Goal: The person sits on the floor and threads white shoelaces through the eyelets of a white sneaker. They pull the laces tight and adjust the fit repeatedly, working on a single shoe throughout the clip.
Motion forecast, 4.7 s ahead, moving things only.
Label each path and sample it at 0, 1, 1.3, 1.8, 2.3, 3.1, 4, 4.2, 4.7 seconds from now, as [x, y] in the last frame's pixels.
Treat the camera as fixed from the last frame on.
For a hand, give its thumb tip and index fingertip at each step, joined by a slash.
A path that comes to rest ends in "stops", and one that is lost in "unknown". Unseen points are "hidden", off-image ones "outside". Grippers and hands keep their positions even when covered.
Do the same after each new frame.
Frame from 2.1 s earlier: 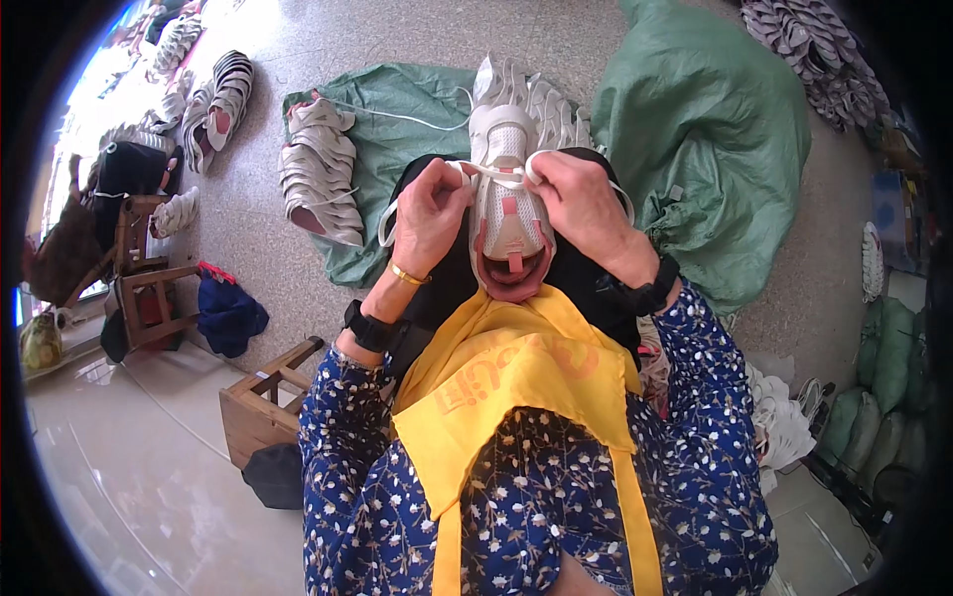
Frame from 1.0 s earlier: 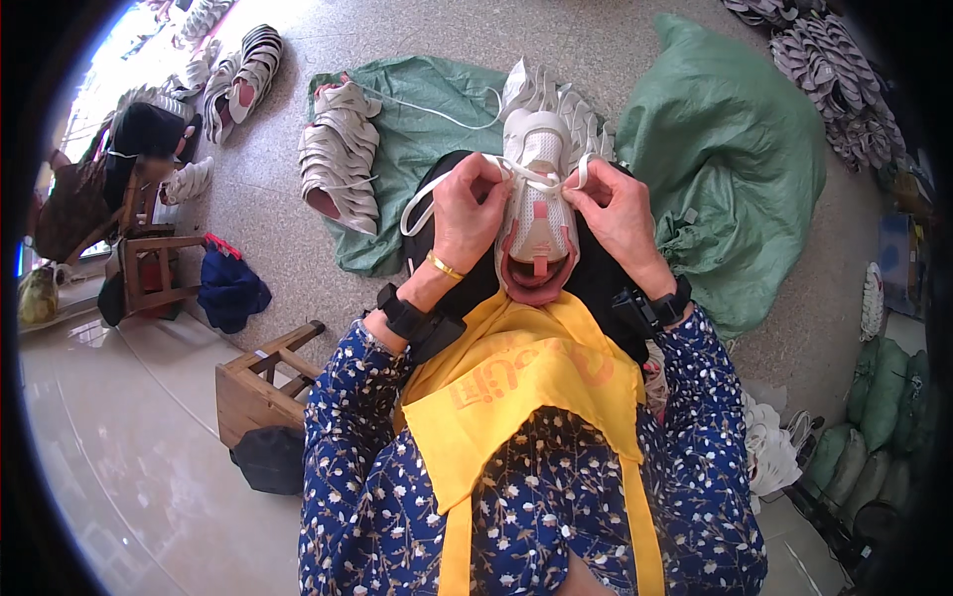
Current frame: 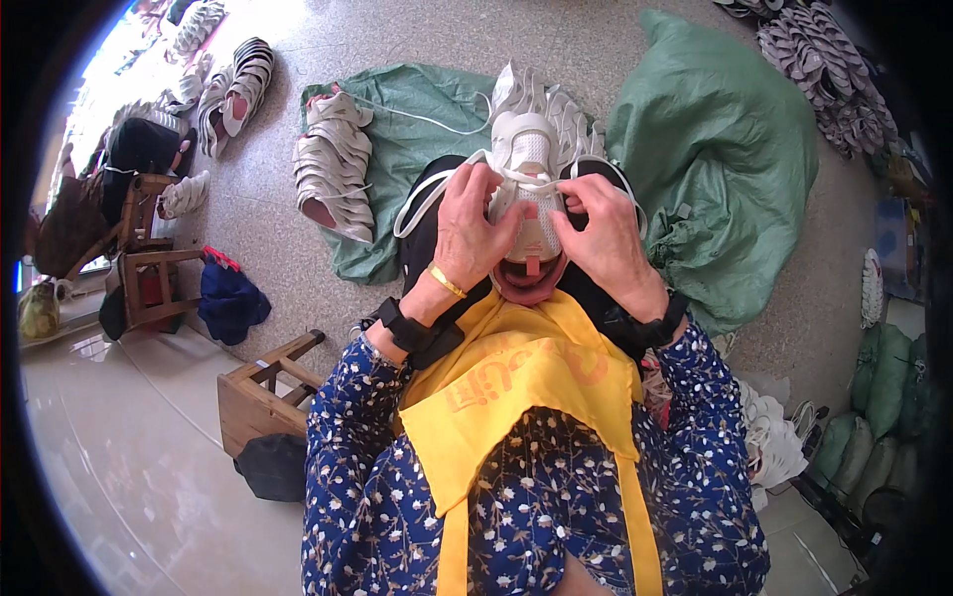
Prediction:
white shoelace: [529, 182] [526, 171] [523, 170] [520, 169] [513, 171] [511, 175] [539, 170] [529, 174] [539, 190]
left hand: [518, 200]/[496, 185] [500, 191]/[498, 174] [500, 189]/[498, 173] [500, 187]/[492, 169] [505, 188]/[494, 173] [502, 182]/[496, 175] [496, 178]/[486, 178] [516, 167]/[516, 158] [498, 158]/[502, 177]
right hand: [557, 214]/[562, 188] [561, 196]/[552, 183] [555, 196]/[547, 186] [551, 188]/[550, 183] [530, 197]/[533, 190] [521, 186]/[526, 179] [557, 128]/[554, 122] [546, 143]/[547, 143] [591, 167]/[593, 188]

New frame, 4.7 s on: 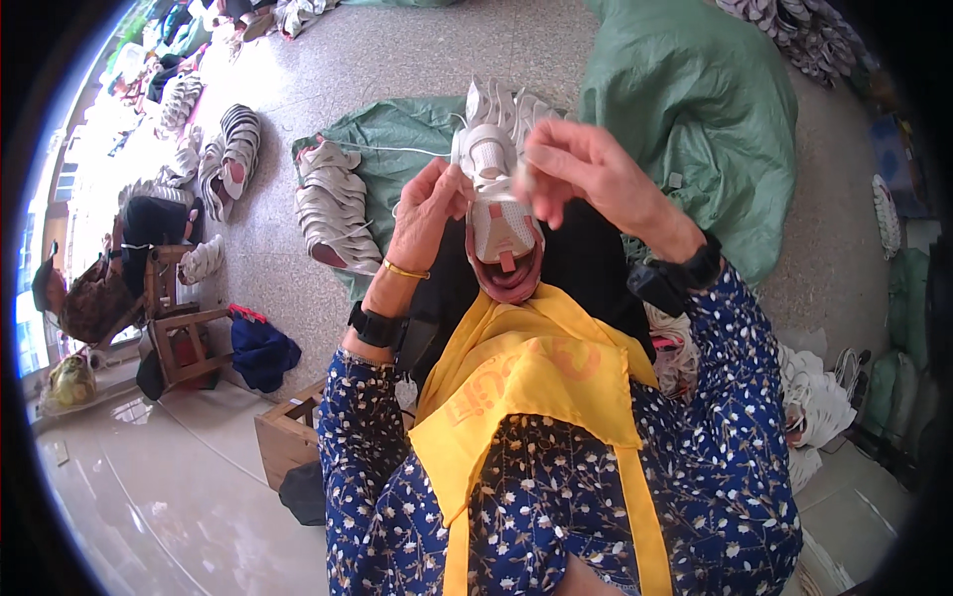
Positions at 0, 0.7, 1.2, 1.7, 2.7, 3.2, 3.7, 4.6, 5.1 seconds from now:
left hand: [456, 170]/[465, 187] [402, 217]/[385, 207] [442, 190]/[440, 187] [452, 190]/[451, 203] [478, 217]/[465, 213] [480, 207]/[463, 210] [403, 234]/[380, 234] [388, 237]/[376, 238] [382, 264]/[370, 263]
right hand: [527, 153]/[537, 173] [623, 194]/[617, 189] [535, 204]/[540, 204] [538, 200]/[546, 200] [530, 182]/[527, 172] [526, 197]/[533, 190] [516, 202]/[520, 184] [539, 200]/[539, 191] [608, 188]/[604, 182]

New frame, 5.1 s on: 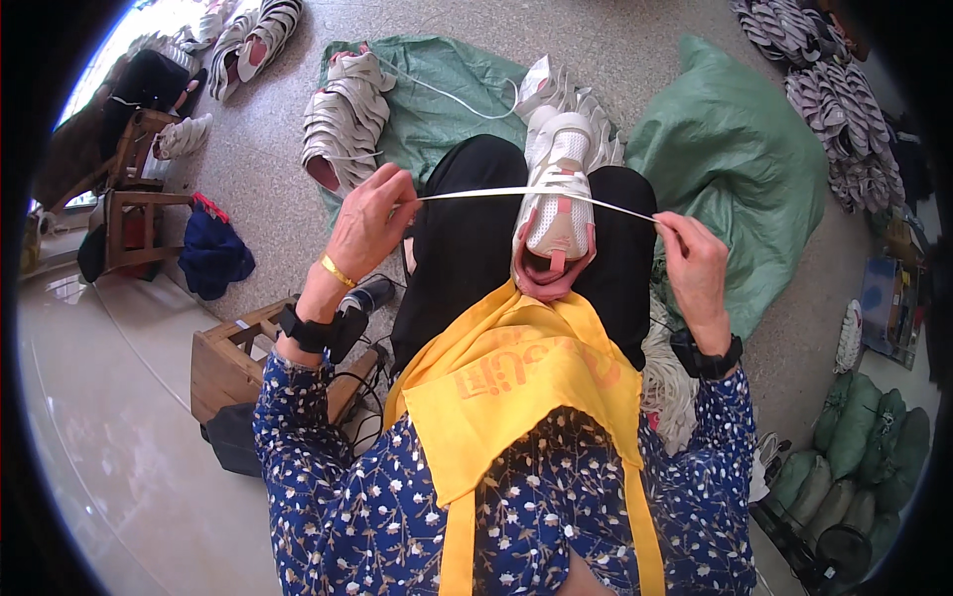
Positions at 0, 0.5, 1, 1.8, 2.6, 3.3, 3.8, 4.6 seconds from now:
left hand: [415, 203]/[403, 198] [310, 209]/[302, 207] [249, 211]/[241, 216] [386, 215]/[383, 218] [505, 189]/[497, 185] [510, 189]/[500, 186] [516, 180]/[506, 180] [526, 187]/[520, 184]
right hand: [665, 224]/[663, 217] [732, 270]/[730, 262] [757, 291]/[753, 284] [669, 240]/[653, 237] [605, 196]/[596, 191] [592, 200]/[596, 201] [597, 203]/[597, 200] [600, 205]/[605, 203]

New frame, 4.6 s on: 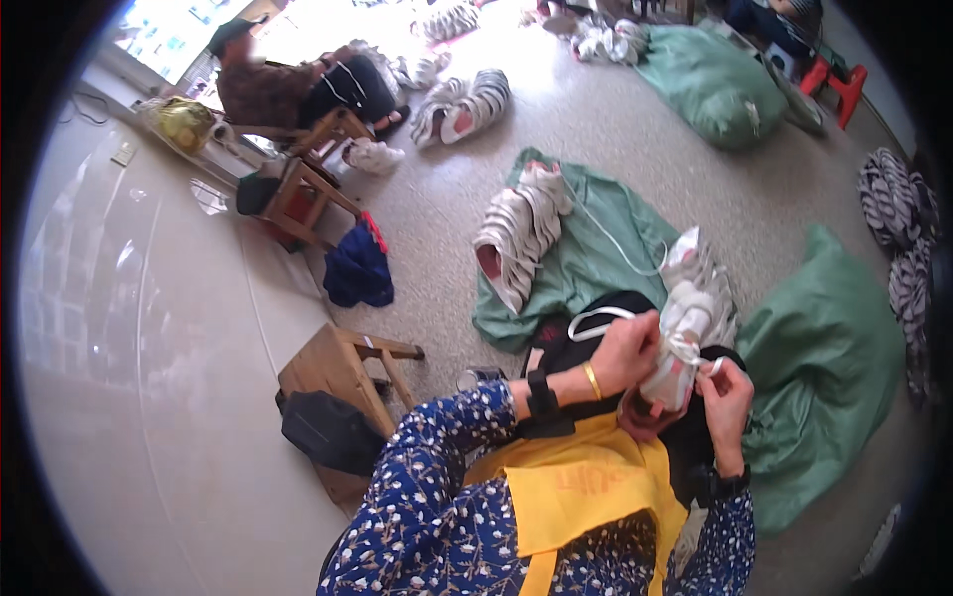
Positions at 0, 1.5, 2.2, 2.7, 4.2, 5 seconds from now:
white and pink sneaker: [669, 368] [674, 344] [672, 346] [671, 348] [671, 355] [675, 364]
white shoelace: [682, 350] [682, 330] [683, 331] [682, 332] [673, 328] [688, 344]
left hand: [652, 342]/[649, 339] [661, 347]/[658, 333] [656, 349]/[661, 328] [661, 347]/[659, 332] [660, 349]/[662, 334] [674, 365]/[675, 347]
right hand: [701, 373]/[705, 372] [698, 365]/[700, 356] [698, 359]/[696, 354] [693, 358]/[699, 357] [669, 342]/[673, 340] [705, 330]/[704, 339]

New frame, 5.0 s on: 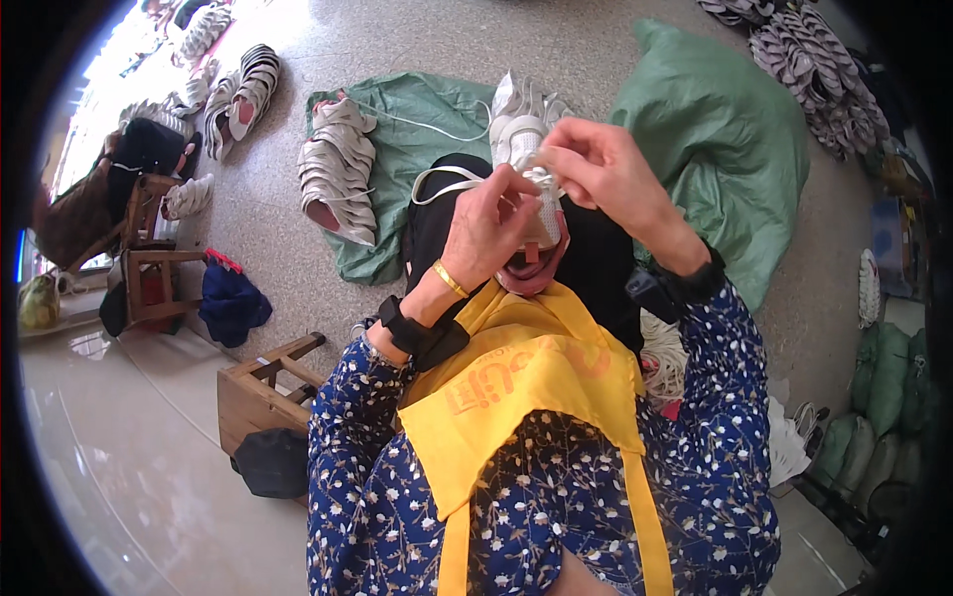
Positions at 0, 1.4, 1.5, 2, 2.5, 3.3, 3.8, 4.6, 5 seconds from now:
white and pink sneaker: [530, 207] [522, 209] [512, 209] [509, 212] [514, 209] [524, 210] stops
white shoelace: [533, 179] [517, 190] [510, 192] [509, 187] [512, 191] [523, 200] [521, 198] [527, 199] [533, 199]
left hand: [535, 209]/[526, 191] [420, 228]/[408, 251] [408, 213]/[401, 236] [439, 144]/[446, 169] [380, 165]/[380, 191] [294, 218]/[294, 240] [460, 228]/[452, 219] [511, 200]/[502, 197] [514, 193]/[499, 197]
right hand: [538, 154]/[544, 164] [634, 243]/[630, 245] [591, 259]/[587, 248] [538, 205]/[532, 194] [586, 238]/[592, 238] [692, 285]/[694, 286] [552, 207]/[559, 197] [546, 202]/[546, 203] [571, 175]/[567, 173]

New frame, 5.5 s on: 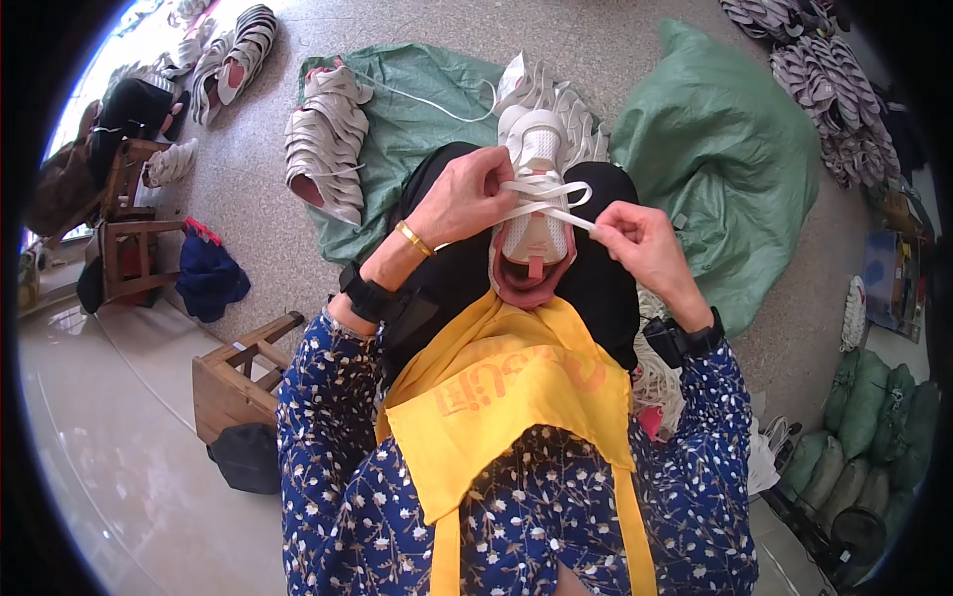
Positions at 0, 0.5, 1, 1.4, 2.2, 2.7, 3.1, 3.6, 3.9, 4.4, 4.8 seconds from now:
left hand: [511, 193]/[499, 187] [515, 202]/[504, 193] [516, 212]/[499, 209] [512, 214]/[497, 206] [419, 232]/[394, 228] [501, 241]/[481, 221] [504, 224]/[502, 213] [513, 206]/[499, 216] [493, 195]/[474, 198] [466, 121]/[438, 150] [474, 77]/[454, 84]
right hand: [594, 229]/[598, 239] [632, 237]/[631, 237] [580, 210]/[582, 200] [581, 198]/[583, 192] [569, 213]/[579, 210] [562, 225]/[578, 212] [566, 227]/[579, 217] [566, 227]/[576, 223] [571, 227]/[579, 228] [573, 235]/[576, 238] [583, 249]/[584, 253]

